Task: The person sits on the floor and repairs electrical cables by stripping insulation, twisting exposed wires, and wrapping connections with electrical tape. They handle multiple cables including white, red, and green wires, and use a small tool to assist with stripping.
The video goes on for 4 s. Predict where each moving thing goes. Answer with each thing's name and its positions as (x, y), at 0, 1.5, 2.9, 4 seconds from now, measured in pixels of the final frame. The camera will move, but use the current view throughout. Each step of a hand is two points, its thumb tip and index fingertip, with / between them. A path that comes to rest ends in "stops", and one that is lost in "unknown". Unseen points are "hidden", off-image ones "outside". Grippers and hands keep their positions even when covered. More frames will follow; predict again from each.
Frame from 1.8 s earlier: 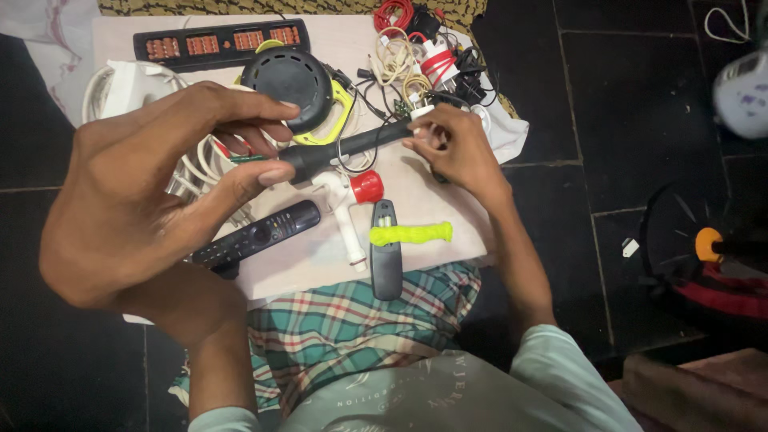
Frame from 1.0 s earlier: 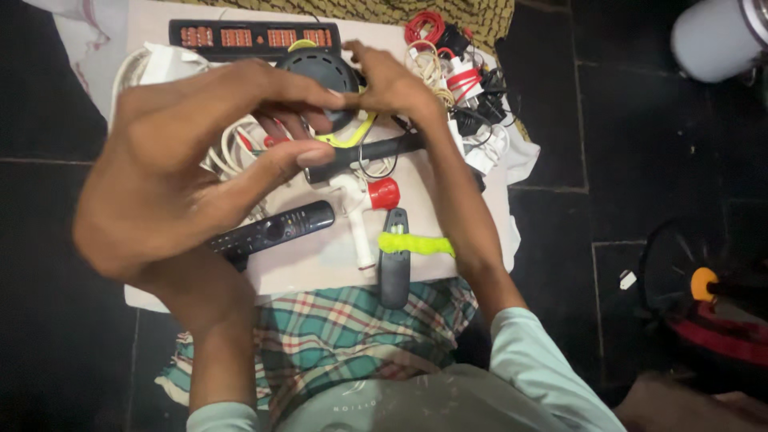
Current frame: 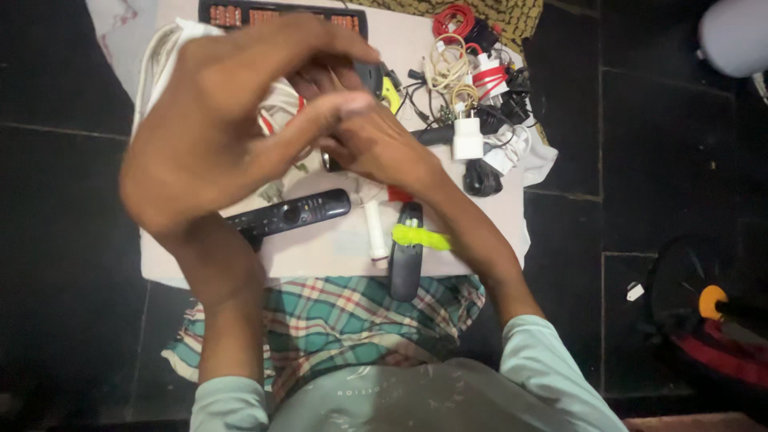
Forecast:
white power cable with red plug: (282, 114) (443, 6) (396, 30) (449, 38)
left hand: (348, 104)/(353, 55) outside (386, 39)/outside (394, 56)/(395, 15)
right hand: (320, 151)/(318, 124) outside (429, 31)/(431, 2) outside

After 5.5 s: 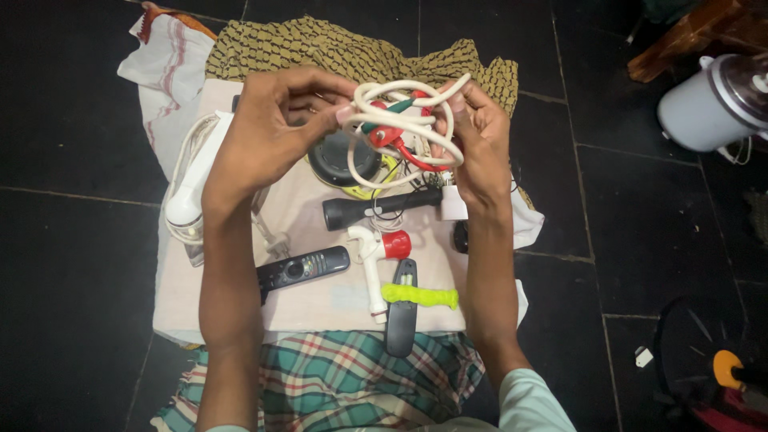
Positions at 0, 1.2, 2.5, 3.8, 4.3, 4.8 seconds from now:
white power cable with red plug: (402, 126) (389, 108) (385, 120) (395, 171) (369, 66) (386, 133)
left hand: (350, 114)/(354, 91) (348, 108)/(341, 79) (345, 106)/(338, 67) (370, 152)/(378, 141) (327, 80)/(329, 81) (374, 128)/(369, 98)
right hand: (452, 92)/(435, 98) (451, 92)/(440, 88) (464, 108)/(445, 110) (530, 112)/(565, 98) (457, 93)/(462, 81) (410, 115)/(421, 102)

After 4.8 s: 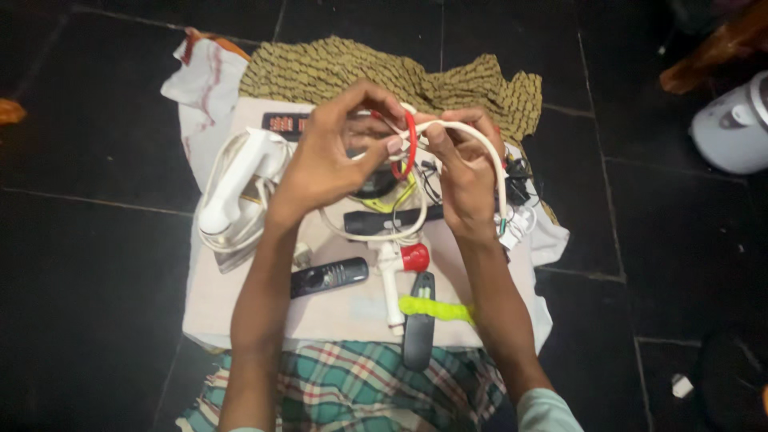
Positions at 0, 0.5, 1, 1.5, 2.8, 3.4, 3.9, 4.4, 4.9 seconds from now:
white power cable with red plug: (410, 150) (393, 149) (340, 176) (353, 155) (408, 174) (370, 194) (326, 202) (393, 138) (403, 171)
left hand: (399, 145)/(395, 117) (361, 138)/(377, 89) (338, 153)/(344, 137) (281, 97)/(285, 71) (380, 163)/(389, 149) (346, 159)/(355, 111) (322, 186)/(354, 158) (379, 125)/(346, 126) (399, 124)/(371, 134)
right hand: (433, 132)/(445, 120) (435, 140)/(422, 118) (370, 197)/(373, 148) (403, 135)/(388, 142) (559, 99)/(541, 92) (492, 112)/(473, 119) (479, 129)/(457, 134) (469, 134)/(469, 98) (425, 161)/(432, 134)

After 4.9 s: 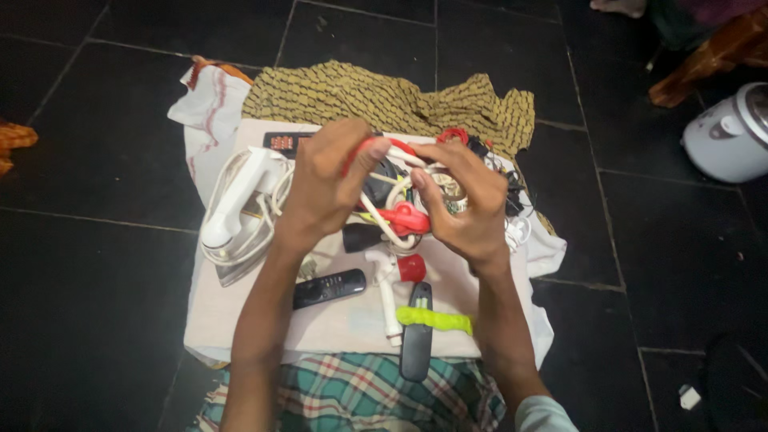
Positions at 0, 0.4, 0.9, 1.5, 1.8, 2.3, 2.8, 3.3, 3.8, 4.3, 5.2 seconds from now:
white power cable with red plug: (394, 186) (401, 185) (445, 157) (451, 169) (419, 168) (388, 159) (402, 142) (423, 186) (422, 162) (430, 163) (390, 191)
left hand: (387, 142)/(362, 152) (402, 152)/(385, 152) (396, 140)/(401, 121) (375, 150)/(386, 157) (350, 131)/(375, 138) (389, 161)/(410, 120) (382, 145)/(383, 93) (373, 170)/(384, 129) (383, 123)/(373, 87) (417, 163)/(412, 138) (351, 152)/(373, 114)
right hand: (414, 176)/(419, 150) (420, 169)/(429, 149) (525, 136)/(519, 128) (534, 117)/(527, 114) (483, 129)/(484, 109) (420, 184)/(451, 113) (469, 165)/(469, 155) (582, 187)/(547, 184) (516, 143)/(525, 80) (512, 151)/(532, 83) (387, 210)/(431, 83)

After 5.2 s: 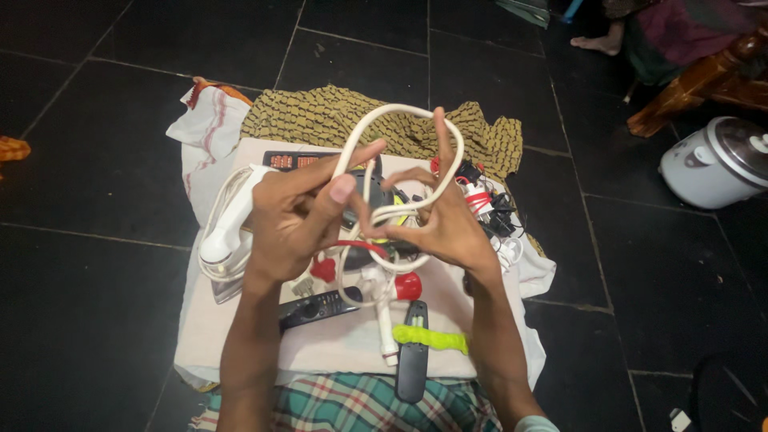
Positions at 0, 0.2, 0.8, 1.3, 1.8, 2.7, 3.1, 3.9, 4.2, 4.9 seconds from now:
white power cable with red plug: (384, 214) (394, 230) (390, 238) (407, 196) (431, 195) (431, 210) (396, 241) (421, 301) (387, 276) (352, 198)
left hand: (350, 177)/(371, 142) (340, 170)/(336, 148) (303, 129)/(292, 128) (308, 123)/(301, 121) (263, 109)/(269, 99) (419, 255)/(418, 216) (384, 176)/(370, 173) (389, 237)/(408, 227) (350, 219)/(358, 207) (326, 151)/(331, 157)
right hand: (380, 232)/(423, 114) (401, 250)/(431, 118) (397, 262)/(435, 131) (434, 204)/(480, 137) (517, 163)/(528, 147) (478, 154)/(473, 140) (416, 192)/(407, 188) (373, 296)/(368, 327) (354, 247)/(337, 263) (380, 222)/(374, 187)

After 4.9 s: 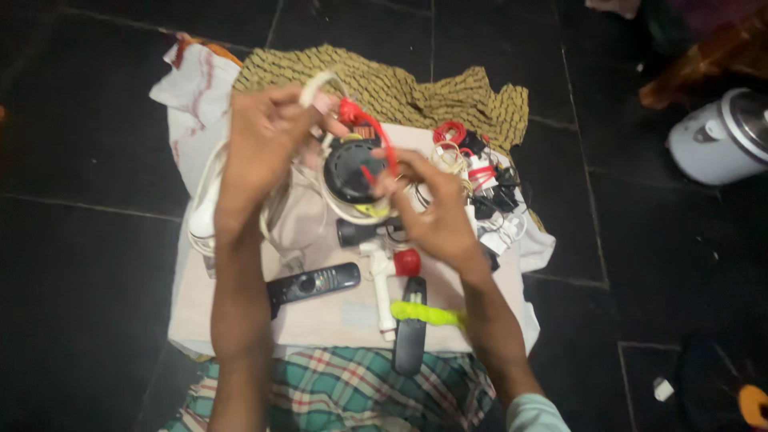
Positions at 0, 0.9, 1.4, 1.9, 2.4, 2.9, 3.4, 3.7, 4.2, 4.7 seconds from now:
white power cable with red plug: (354, 156) (439, 171) (443, 178) (444, 206) (444, 194) (434, 156) (434, 148) (430, 144) (425, 139) (432, 149)
left hand: (326, 101)/(331, 108) (414, 160)/(424, 159) (444, 190)/(443, 169) (461, 221)/(461, 211) (452, 220)/(452, 204) (398, 187)/(424, 155) (405, 167)/(425, 143) (404, 165)/(421, 139) (405, 159)/(414, 131) (419, 162)/(424, 152)
right hand: (383, 184)/(379, 145) (511, 143)/(522, 114) (513, 147)/(514, 130) (496, 135)/(520, 137) (577, 109)/(557, 85) (512, 134)/(513, 125) (523, 132)/(524, 130) (518, 142)/(522, 138) (501, 134)/(508, 131) (511, 139)/(517, 131)

